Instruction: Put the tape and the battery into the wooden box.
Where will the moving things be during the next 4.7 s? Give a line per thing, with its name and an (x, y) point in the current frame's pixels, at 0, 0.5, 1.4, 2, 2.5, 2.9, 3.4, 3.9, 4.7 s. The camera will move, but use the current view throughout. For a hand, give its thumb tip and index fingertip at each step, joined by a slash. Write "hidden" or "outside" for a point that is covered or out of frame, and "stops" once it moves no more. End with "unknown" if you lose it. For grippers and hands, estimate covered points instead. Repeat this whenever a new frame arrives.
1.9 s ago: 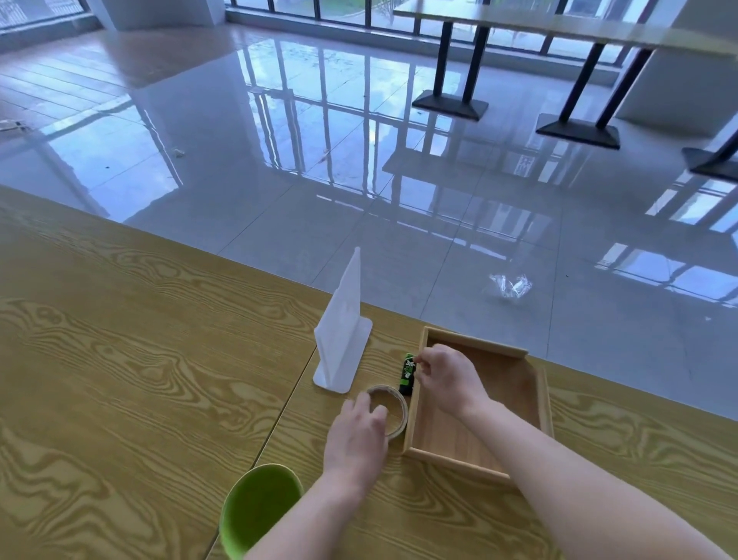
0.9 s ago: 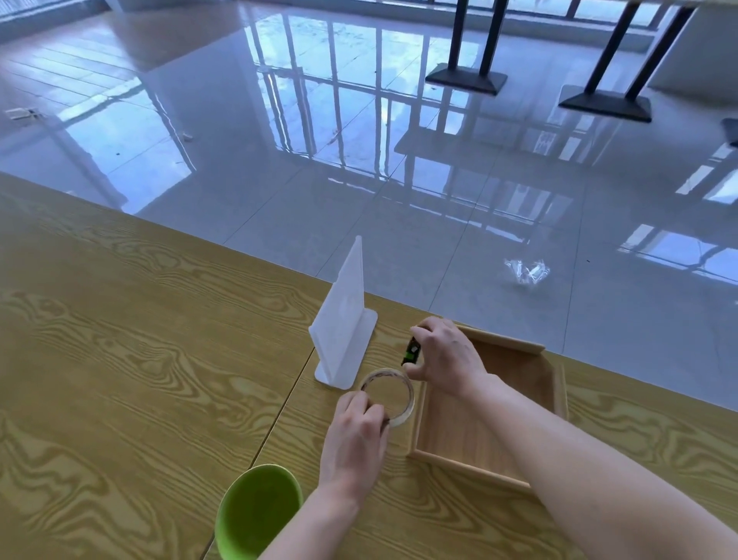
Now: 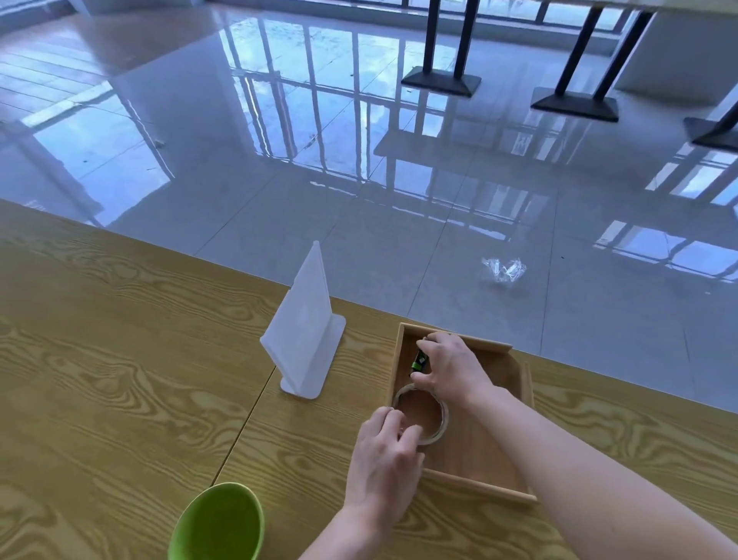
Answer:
clear tape roll: (420, 413) (420, 414) (431, 389) (438, 395) (443, 389) (444, 382) (389, 355) stops
black and green battery: (420, 360) (436, 366) (472, 393) (407, 361) (356, 346) stops
wooden box: (462, 410) (462, 410) (462, 410) (462, 410) (462, 410) (462, 410) (462, 410) (458, 407) (413, 380)
left hand: (413, 467)/(414, 452) (421, 466)/(406, 458) (413, 427)/(419, 432) (392, 446)/(400, 440) (406, 431)/(405, 402) (431, 455)/(400, 396) (415, 466)/(383, 394) (412, 468)/(375, 399) (356, 426)/(331, 387)
right hand: (410, 372)/(420, 353) (430, 387)/(435, 362) (466, 411)/(468, 365) (400, 373)/(405, 354) (443, 385)/(453, 355) (441, 406)/(460, 361) (473, 414)/(492, 373) (526, 436)/(536, 419) (475, 411)/(485, 392)

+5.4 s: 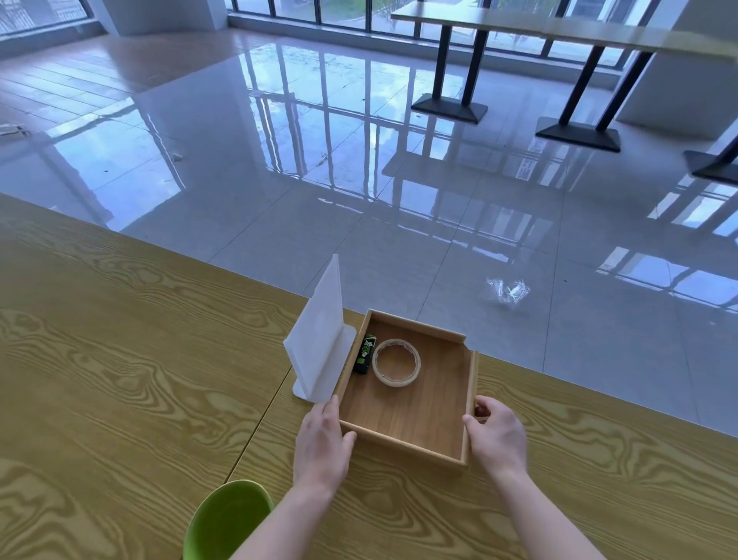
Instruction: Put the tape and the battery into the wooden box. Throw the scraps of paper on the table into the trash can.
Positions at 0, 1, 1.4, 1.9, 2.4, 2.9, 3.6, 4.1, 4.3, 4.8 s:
left hand: (354, 429)/(333, 392) (352, 426)/(331, 391) (365, 428)/(338, 388) (401, 431)/(386, 380) (496, 518)/(490, 450) outside outside outside outside outside
right hand: (467, 414)/(477, 397) (464, 415)/(473, 399) (465, 416)/(477, 399) (473, 425)/(484, 398) (543, 527)/(563, 493) outside outside outside outside outside

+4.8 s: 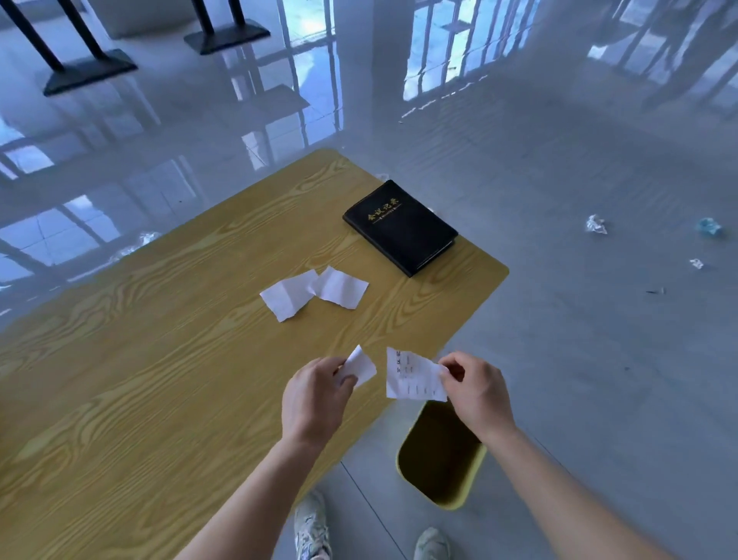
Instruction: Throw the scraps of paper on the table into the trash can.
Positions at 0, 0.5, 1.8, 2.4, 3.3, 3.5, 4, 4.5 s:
white paper scrap: (357, 367) (441, 437) (438, 464) stops
paper scrap with writing: (415, 376) (482, 425) (443, 445) stops
left hand: (349, 377)/(344, 382) (448, 438)/(447, 424) (436, 451)/(433, 443) (464, 443)/(464, 439) (306, 355)/(307, 339) (280, 328)/(280, 318) (298, 302)/(296, 288) (274, 309)/(279, 313)
right hand: (442, 368)/(440, 372) (515, 431)/(515, 431) (473, 455)/(475, 451) (495, 443)/(499, 434) (381, 330)/(383, 310) (356, 307)/(357, 289) (325, 293)/(323, 275) (344, 308)/(342, 307)

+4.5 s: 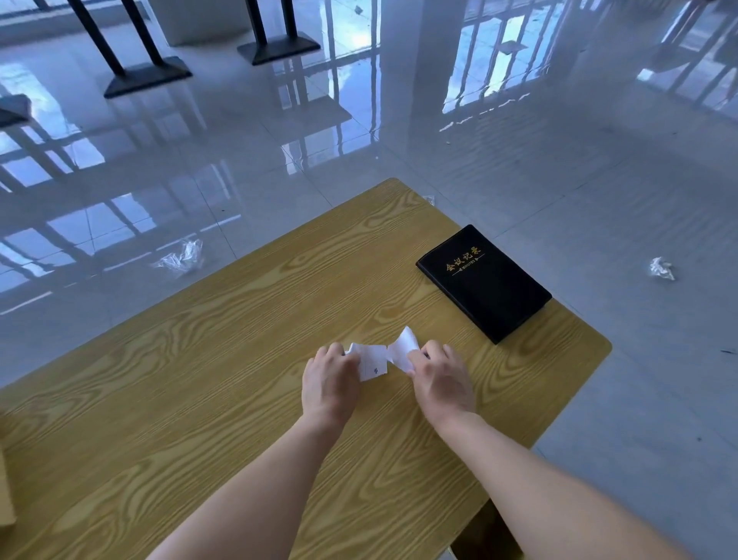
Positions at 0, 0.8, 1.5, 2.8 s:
creased white paper scrap: (368, 360) (390, 372) (536, 441) (499, 546)
white paper scrap: (402, 349) (440, 360) (595, 440) (511, 518)
left hand: (342, 370)/(347, 375) (368, 378)/(376, 372) (521, 441)/(526, 439) (489, 531)/(495, 527)
right hand: (420, 374)/(418, 374) (460, 381)/(458, 358) (636, 479)/(631, 462) (525, 532)/(527, 526)

